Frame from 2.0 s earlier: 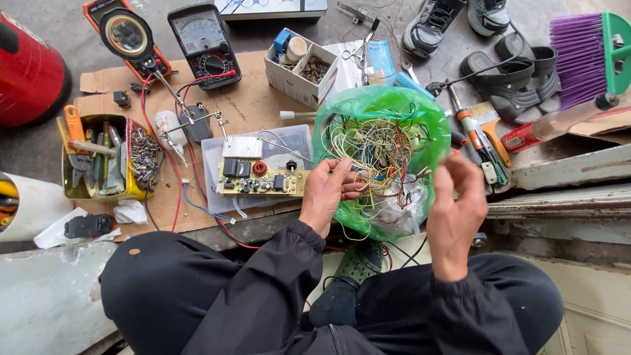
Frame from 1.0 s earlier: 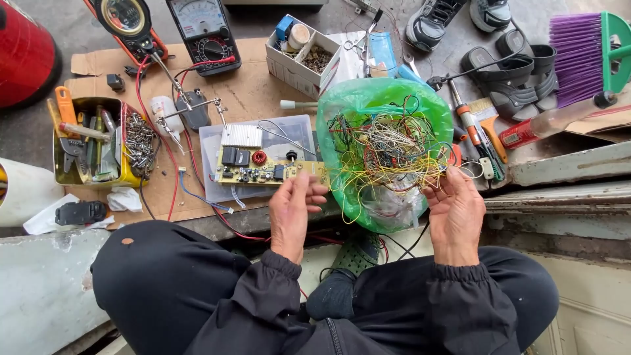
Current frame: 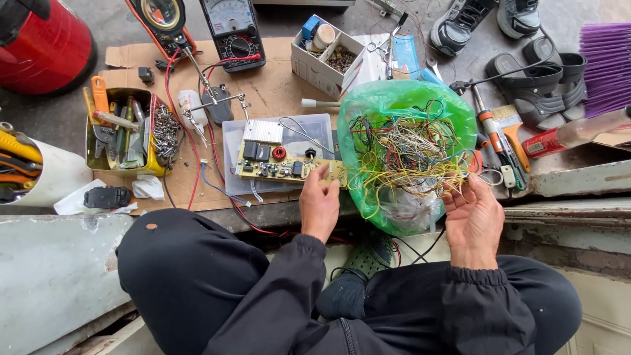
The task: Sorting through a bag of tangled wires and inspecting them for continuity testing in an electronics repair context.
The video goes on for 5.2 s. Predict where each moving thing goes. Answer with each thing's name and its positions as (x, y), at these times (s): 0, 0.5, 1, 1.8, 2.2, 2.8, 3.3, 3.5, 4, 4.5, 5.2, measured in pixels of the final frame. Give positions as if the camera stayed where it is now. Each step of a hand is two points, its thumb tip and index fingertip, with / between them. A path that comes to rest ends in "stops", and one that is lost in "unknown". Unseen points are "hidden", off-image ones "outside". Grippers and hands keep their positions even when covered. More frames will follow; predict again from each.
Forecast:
tangled bundle of multicolored wires: (410, 155) (404, 156) (412, 157) (427, 133) (437, 119) (439, 118) (441, 118) (441, 117) (441, 117) (439, 117) (441, 112)
green plastic bag: (406, 153) (406, 153) (406, 153) (406, 153) (413, 145) (426, 135) (437, 138) stops
small coil of black wire: (362, 133) (362, 133) (362, 133) (362, 133) (362, 133) (362, 133) (362, 133) (371, 125) (366, 136) (320, 158) hidden
left hand: (335, 181)/(327, 168) (339, 172)/(342, 165) (346, 180)/(344, 175) (374, 181)/(383, 172) (388, 209)/(391, 195) (403, 206)/(403, 203) (379, 142)/(365, 124) (394, 135)/(374, 112) (382, 141)/(370, 122) (327, 147)/(327, 125) (423, 162)/(432, 144)
right hand: (472, 173)/(474, 176) (458, 176)/(459, 176) (471, 174)/(471, 175) (505, 118)/(495, 120) (515, 90)/(508, 90) (515, 91)/(507, 87) (519, 89)/(519, 87) (518, 89)/(518, 87) (514, 86)/(515, 87) (514, 84)/(515, 87) (514, 78)/(512, 82)

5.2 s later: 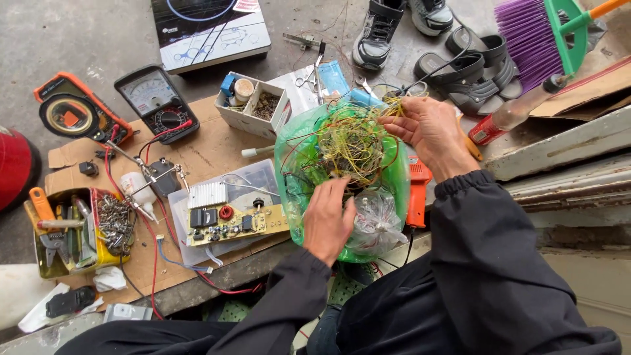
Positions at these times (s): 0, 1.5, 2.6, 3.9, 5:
tangled bundle of multicolored wires: (353, 144) (330, 145) (327, 145) (324, 155) (334, 152)
left hand: (346, 199)/(350, 180) (332, 167)/(331, 168) (340, 185)/(339, 185) (332, 172)/(335, 177) (291, 177)/(297, 175)
right hand: (405, 97)/(407, 99) (350, 145)/(344, 136) (355, 128)/(357, 135) (346, 157)/(344, 146) (367, 141)/(366, 139)

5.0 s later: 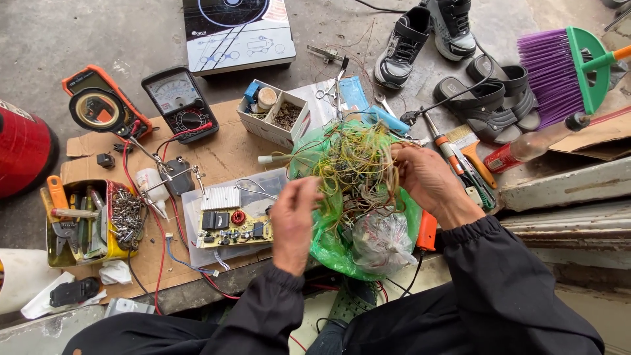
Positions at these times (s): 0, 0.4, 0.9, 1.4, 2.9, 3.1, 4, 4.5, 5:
tangled bundle of multicolored wires: (357, 161) (362, 166) (339, 184) (358, 182) (384, 184) (385, 183) (393, 174) (395, 179) (374, 203)
green plastic bag: (353, 199) (353, 199) (344, 202) (337, 203) (347, 195) stops
left hand: (315, 182)/(320, 180) (299, 217)/(301, 213) (313, 196)/(314, 196) (300, 233)/(305, 215) (375, 299)/(352, 304) (371, 297)/(355, 295) (360, 164)/(357, 162) (370, 154)/(371, 157) (356, 194)/(357, 186)
right hand: (391, 154)/(390, 151) (408, 159)/(407, 157) (361, 163)/(351, 115) (339, 214)/(329, 200) (409, 204)/(413, 202) (412, 202)/(415, 197) (399, 200)/(397, 197) (387, 214)/(383, 213) (374, 204)/(373, 198)

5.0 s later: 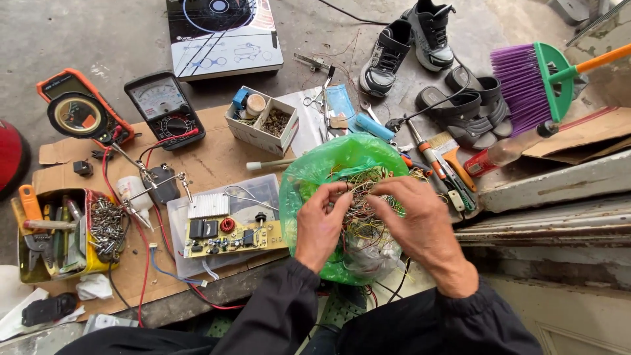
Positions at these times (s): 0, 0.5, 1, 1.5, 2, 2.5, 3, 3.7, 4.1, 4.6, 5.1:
tangled bundle of multicolored wires: (367, 202) (369, 216) (366, 222) (384, 187) (397, 170) (407, 163) (386, 181) (402, 162) (400, 161) stops
green plastic bag: (343, 197) (343, 197) (343, 197) (351, 193) (346, 190) (349, 191) (347, 193) (355, 187) stops
left hand: (349, 194)/(349, 186) (315, 240)/(320, 233) (368, 299)/(376, 289) (330, 208)/(337, 198) (310, 224)/(304, 200) (320, 220)/(325, 211) (325, 233)/(333, 208) (352, 208)/(357, 201) (347, 212)/(345, 211) (337, 193)/(341, 184) (322, 195)/(318, 169)
right hand: (369, 203)/(367, 197) (352, 245)/(348, 233) (369, 222)/(352, 230) (444, 116)/(433, 105) (453, 89)/(442, 78) (454, 89)/(455, 64) (407, 142)/(401, 125) (429, 125)/(425, 116) stops

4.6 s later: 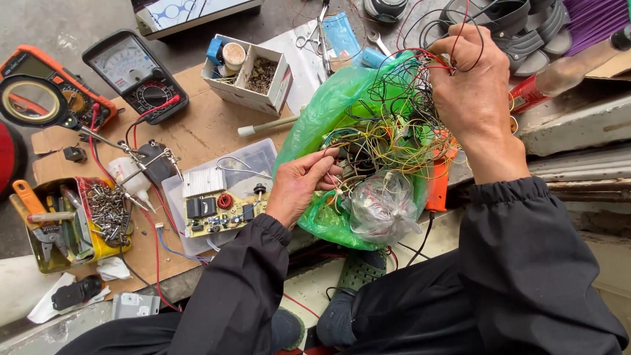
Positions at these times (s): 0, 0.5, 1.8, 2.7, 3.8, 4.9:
tangled bundle of multicolored wires: (402, 120) (400, 123) (398, 126) (394, 124) (405, 123) (377, 153)
small clear plastic bag of parts: (382, 206) (382, 206) (408, 237) (387, 254) stops
coiled white wire with connectors: hidden hidden hidden hidden (330, 183) (291, 177)
left hand: (329, 162)/(336, 150) (314, 165)/(306, 135) (375, 227)/(378, 215) (375, 199)/(373, 197) (311, 183)/(312, 173) (266, 161)/(273, 159)
right hand: (437, 65)/(431, 53) (435, 65)/(429, 52) (441, 56)/(430, 43) (444, 57)/(435, 45) (447, 52)/(438, 41) (400, 157)/(405, 102)

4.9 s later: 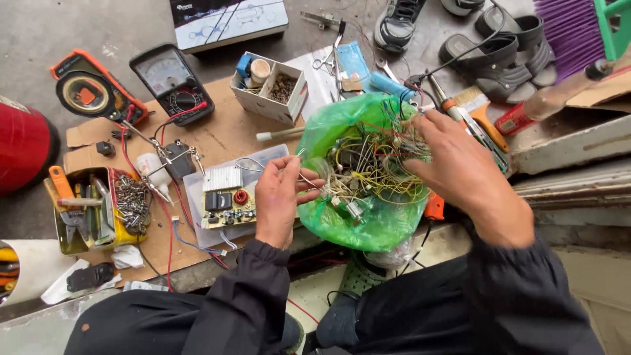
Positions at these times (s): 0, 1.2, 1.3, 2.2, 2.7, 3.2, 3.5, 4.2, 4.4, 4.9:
tangled bundle of multicolored wires: (392, 161) (386, 176) stops
coiled white wire with connectors: (315, 180) (322, 242) (310, 244) (277, 264) (270, 286) (281, 266) (281, 271) (270, 263) (268, 264) (314, 197)
left hand: (296, 164)/(300, 164) (300, 249)/(310, 243) (292, 244)/(304, 241) (243, 235)/(262, 231) (234, 239)/(253, 243) (260, 243)/(278, 237) (260, 258)/(273, 264) (244, 251)/(262, 245) (244, 252)/(264, 247) (320, 199)/(319, 192)
right hand: (412, 165)/(416, 120) (347, 234)/(344, 219) (348, 233)/(344, 220) (396, 217)/(389, 204) (324, 248)/(311, 229) (303, 273)/(302, 259) (305, 284)/(298, 278) (365, 220)/(361, 210) (362, 224)/(359, 214) (371, 222)/(369, 212)

